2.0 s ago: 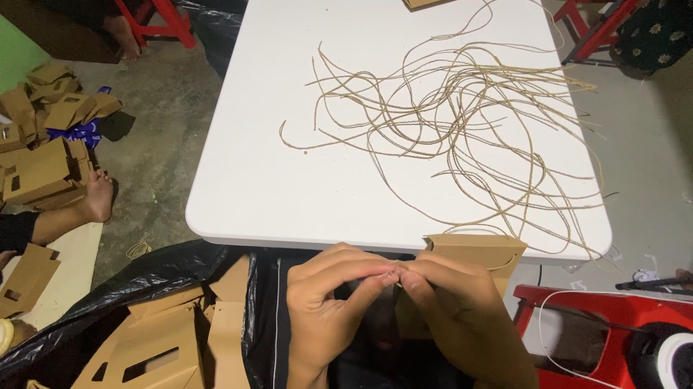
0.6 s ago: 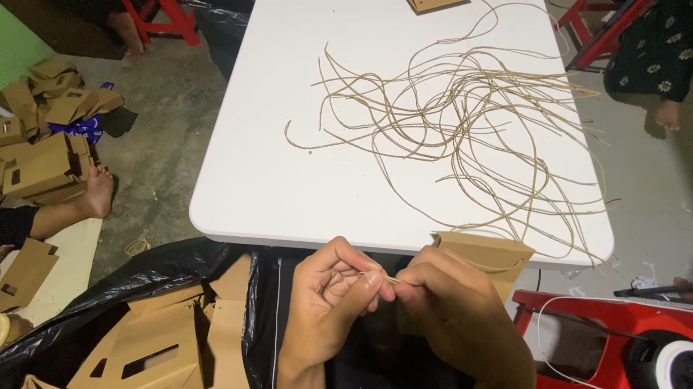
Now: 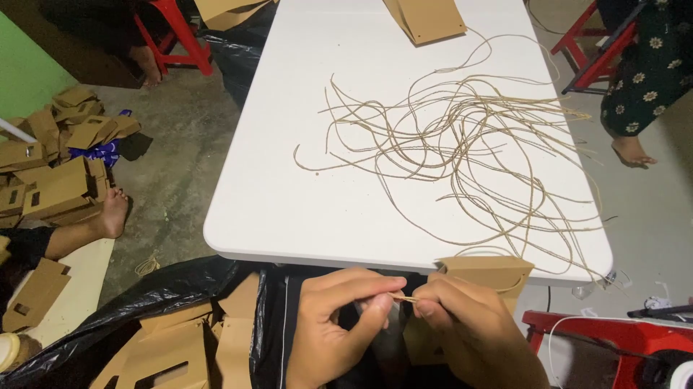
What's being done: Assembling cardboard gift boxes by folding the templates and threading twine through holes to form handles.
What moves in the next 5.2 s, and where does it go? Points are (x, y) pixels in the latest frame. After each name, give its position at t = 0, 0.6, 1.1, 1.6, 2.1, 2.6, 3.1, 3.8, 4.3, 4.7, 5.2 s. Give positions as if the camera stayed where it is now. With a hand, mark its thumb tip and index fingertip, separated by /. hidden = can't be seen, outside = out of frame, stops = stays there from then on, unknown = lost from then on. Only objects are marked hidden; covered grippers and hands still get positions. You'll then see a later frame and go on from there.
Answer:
brown cardboard gift box: (482, 281) (500, 292) (496, 293) (498, 286) (512, 293) (475, 311) (454, 297) (459, 297) (425, 295) (434, 295) (421, 298)
piece of brown twine: (403, 298) (409, 310) (412, 321) (414, 305) (415, 289) (430, 301) (417, 299) (427, 290) (419, 274) (405, 287) (413, 286)
left hand: (388, 295)/(403, 284) (399, 315)/(414, 310) (401, 320)/(405, 336) (395, 304)/(401, 310) (397, 269)/(402, 280) (430, 299)/(430, 301) (412, 303)/(390, 255) (420, 294)/(420, 287) (391, 275)/(408, 265) (404, 280)/(411, 276) (409, 287)/(411, 285)
right hand: (425, 305)/(420, 318) (426, 316)/(419, 323) (434, 320)/(425, 324) (438, 305)/(428, 309) (434, 315)/(420, 311) (442, 309)/(432, 298) (430, 306)/(426, 303) (437, 301)/(432, 297) (422, 276)/(426, 272) (414, 284)/(409, 286) (417, 286)/(421, 286)

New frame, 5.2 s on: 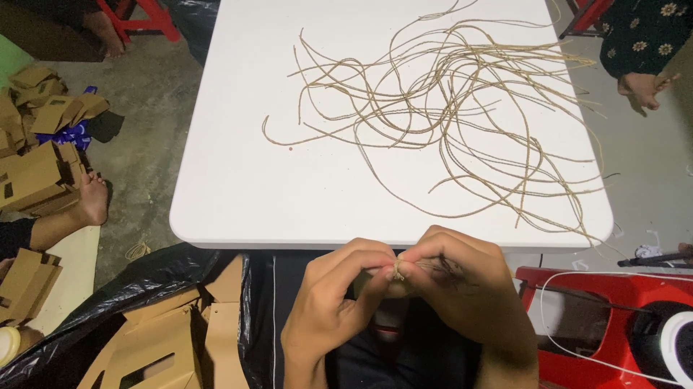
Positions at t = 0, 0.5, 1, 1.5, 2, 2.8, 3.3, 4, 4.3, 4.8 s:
brown cardboard gift box: (406, 283) (419, 301) (389, 277) (386, 289) (346, 309) (353, 357) (432, 318) (407, 352) outside outside
piece of brown twine: (396, 270) (419, 281) (445, 310) (466, 322) (396, 355) (409, 361) (342, 387) (429, 329) (441, 385) (431, 344)
left hand: (391, 274)/(394, 269) (414, 282)/(407, 297) (417, 324)/(424, 321) (451, 339)/(426, 349) (372, 386)/outside outside/(411, 383) (429, 293)/(452, 272) (417, 324)/(439, 286) outside (388, 345)/(394, 354)
right hand: (401, 269)/(407, 269) (417, 280)/(441, 248) (455, 267)/(509, 246) (467, 253)/(516, 277) (410, 309)/(419, 301) (430, 349)/(432, 370) (333, 388)/outside (501, 341)/(475, 373) (547, 295)/(541, 346) (584, 315)/(557, 359)

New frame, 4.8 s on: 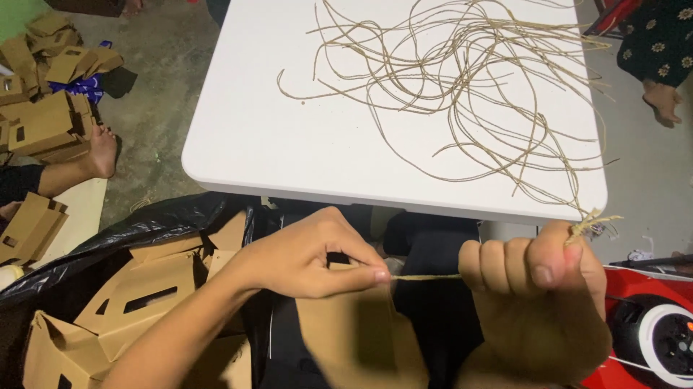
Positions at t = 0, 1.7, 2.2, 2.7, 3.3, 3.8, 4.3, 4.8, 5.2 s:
brown cardboard gift box: (357, 335) (418, 347) (374, 299) (359, 259) (330, 259) (339, 244) (359, 255) (359, 271) (355, 272)
piece of brown twine: (428, 278) (495, 344) (408, 210) (402, 239) (352, 221) (354, 201) (381, 179) (372, 183) (359, 189)
left hand: (388, 277)/(391, 290) outside (349, 223)/(371, 200) (315, 179)/(313, 166) (288, 187)/(286, 176) (293, 201)/(292, 198) (336, 213)/(333, 203) (344, 203)/(347, 199) (327, 195)/(334, 198)
right hand: (574, 254)/(544, 290) (582, 241)/(591, 279) (520, 196)/(491, 203) (454, 239)/(431, 243) (395, 239)/(399, 230) (404, 195)/(403, 196) (395, 175)/(403, 175) (388, 173)/(387, 177) (370, 182)/(377, 182)

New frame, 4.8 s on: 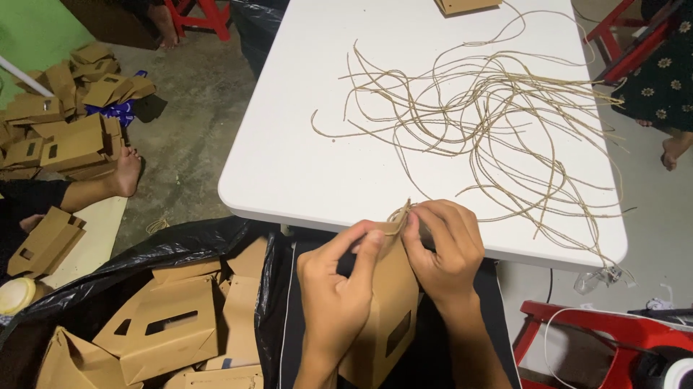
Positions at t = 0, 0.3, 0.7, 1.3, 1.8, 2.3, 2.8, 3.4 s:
brown cardboard gift box: (384, 303) (380, 304) (383, 308) (361, 309) (357, 298) (331, 305) outside outside
piece of brown twine: (398, 218) (386, 223) (383, 226) (364, 233) (358, 224) (343, 228) (198, 328) (127, 336)
left hand: (375, 237)/(376, 232) (358, 228)/(362, 230) (362, 235)/(356, 222) (327, 225)/(328, 215) (320, 219)/(320, 209) (293, 224)/(289, 212) (122, 336)/(125, 319) (61, 343)/(47, 337)
right hand: (414, 210)/(413, 213) (396, 217)/(403, 218) (398, 215)/(400, 216) (379, 237)/(392, 240) (389, 229)/(386, 231) (383, 235)/(381, 236) (348, 254)/(349, 244) (385, 237)/(383, 227)

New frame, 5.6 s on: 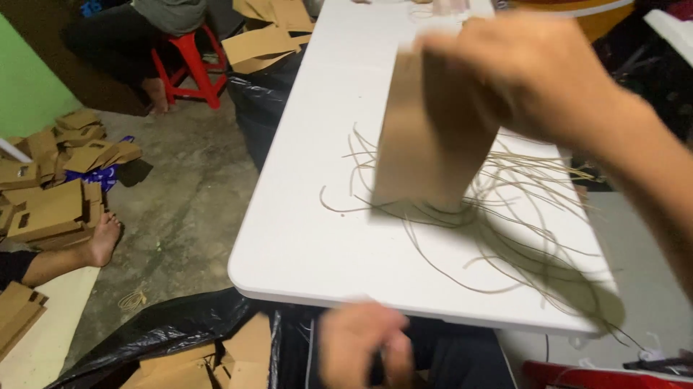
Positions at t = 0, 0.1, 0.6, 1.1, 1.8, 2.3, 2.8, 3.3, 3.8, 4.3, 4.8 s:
brown cardboard gift box: (433, 135) (439, 203) (415, 326) (424, 336) (290, 331) (292, 333) (366, 326) (371, 332) (368, 329) (384, 333) outside
piece of brown twine: (379, 206) (379, 206) (379, 206) (379, 206) (379, 206) (379, 194) (426, 266) (429, 276) (436, 267) (456, 284) outside
left hand: (383, 326)/(368, 299) (390, 304)/(355, 253) (377, 291)/(375, 308) (384, 284)/(359, 327) (233, 314)/outside (243, 311)/(257, 354) (340, 305)/(320, 271) (349, 307)/(335, 272) (345, 305)/(345, 285) (369, 319)/(371, 292) outside
right hand: (483, 63)/(446, 60) (479, 144)/(431, 136) (458, 288)/(442, 290) (463, 286)/(456, 310) (364, 222)/(362, 214) (326, 190)/(327, 195) (366, 298)/(374, 295) (371, 300)/(375, 299) (387, 308)/(386, 279) (397, 314)/(392, 280) (393, 378)/(369, 353)

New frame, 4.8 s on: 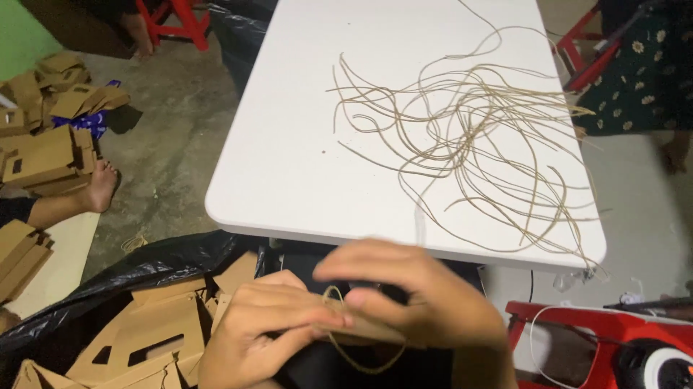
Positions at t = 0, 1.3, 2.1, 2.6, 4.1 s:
brown cardboard gift box: (363, 324) (321, 307) (368, 301) (375, 307) (389, 298)
piece of brown twine: (363, 367) (273, 215) (351, 175) (335, 182) (341, 176)
left hand: (333, 321)/(348, 317) (272, 240)/(273, 233) (353, 222)/(361, 225) (365, 224)/(370, 227) (374, 221)/(379, 229)
right hand: (348, 294)/(328, 272) (453, 310)/(435, 305) (446, 256)/(425, 254) (447, 250)/(437, 243) (445, 265)/(424, 246)

